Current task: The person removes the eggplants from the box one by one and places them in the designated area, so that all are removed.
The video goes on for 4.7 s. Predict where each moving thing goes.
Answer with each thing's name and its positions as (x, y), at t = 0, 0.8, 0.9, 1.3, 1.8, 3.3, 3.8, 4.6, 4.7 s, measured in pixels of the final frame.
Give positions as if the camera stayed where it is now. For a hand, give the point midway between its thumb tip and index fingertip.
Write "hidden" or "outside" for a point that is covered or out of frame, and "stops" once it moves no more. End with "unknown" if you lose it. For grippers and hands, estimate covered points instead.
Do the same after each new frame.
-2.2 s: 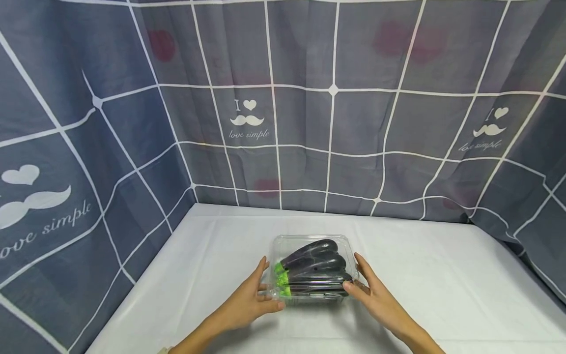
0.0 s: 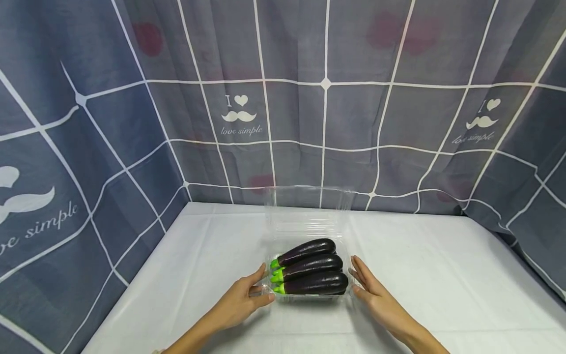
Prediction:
purple eggplant with green stem: (306, 251) (306, 251) (306, 251) (306, 251) (306, 251) (300, 243) stops
left hand: (267, 280) (267, 279) (267, 279) (266, 272) (271, 263) (273, 268) stops
right hand: (351, 272) (351, 272) (350, 272) (352, 269) (346, 244) (305, 243) (305, 242) stops

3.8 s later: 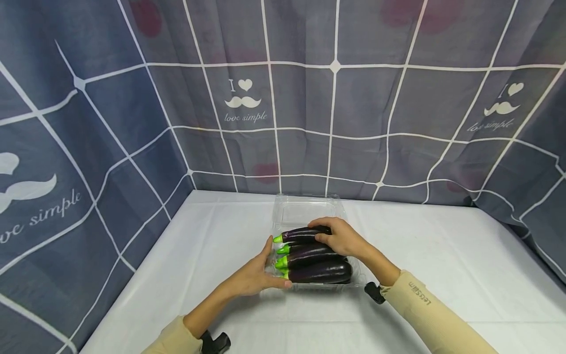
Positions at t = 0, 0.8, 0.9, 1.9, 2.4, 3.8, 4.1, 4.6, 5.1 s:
purple eggplant with green stem: (305, 234) (305, 234) (307, 231) (331, 209) (349, 214) (379, 245) (379, 256) (375, 259) (374, 261)
right hand: (310, 233) (312, 233) (313, 231) (329, 212) (344, 217) (372, 245) (371, 255) (367, 259) (369, 253)

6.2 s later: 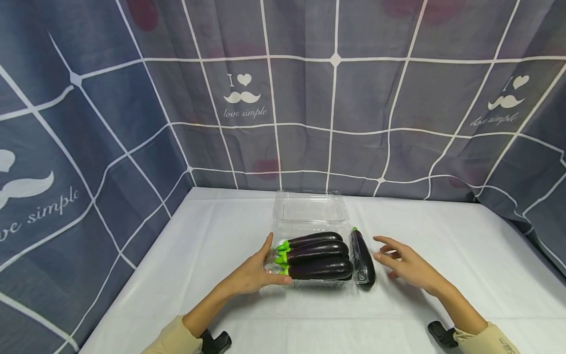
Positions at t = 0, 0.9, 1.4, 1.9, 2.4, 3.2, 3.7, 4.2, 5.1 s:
purple eggplant with green stem: (316, 252) (316, 252) (316, 252) (316, 252) (311, 246) (314, 235) (319, 230) (343, 218) (364, 224)
right hand: (374, 248) (350, 228) (321, 233) (308, 237) (308, 244) (318, 240) (321, 235) (338, 220) (361, 222)

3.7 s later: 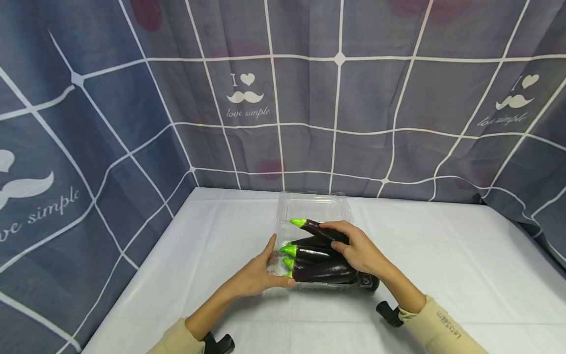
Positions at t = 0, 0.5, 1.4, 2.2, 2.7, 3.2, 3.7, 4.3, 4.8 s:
purple eggplant with green stem: (323, 232) (348, 219) (369, 226) (374, 238) (387, 244) (391, 254) (389, 259) (384, 261) (383, 261)
right hand: (325, 237) (342, 221) (365, 224) (368, 234) (382, 240) (385, 249) (383, 254) stops

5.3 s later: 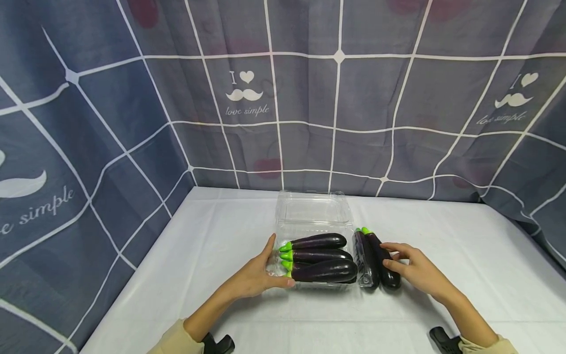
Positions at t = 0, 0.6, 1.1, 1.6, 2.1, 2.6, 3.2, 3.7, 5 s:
purple eggplant with green stem: (324, 271) (324, 271) (324, 271) (324, 271) (318, 270) (320, 261) (324, 256) (337, 243) (373, 245)
right hand: (381, 255) (383, 249) (355, 244) (311, 253) (311, 258) (317, 264) (319, 260) (331, 245) (370, 240)

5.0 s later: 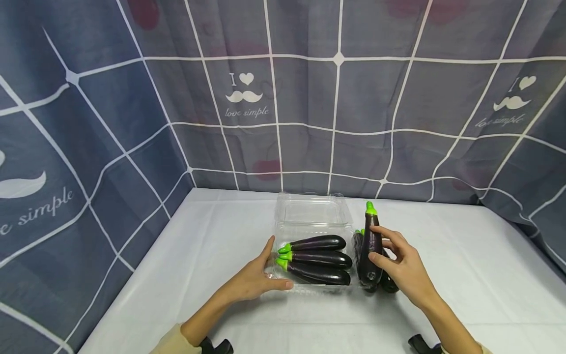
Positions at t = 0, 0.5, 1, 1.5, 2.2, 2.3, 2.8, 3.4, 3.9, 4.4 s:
purple eggplant with green stem: (372, 247) (392, 251) (415, 260) (416, 263) (411, 263) (411, 263) (407, 265) (402, 264) stops
right hand: (369, 242) (390, 245) (410, 253) (409, 256) (403, 256) (402, 256) (399, 256) (399, 259) stops

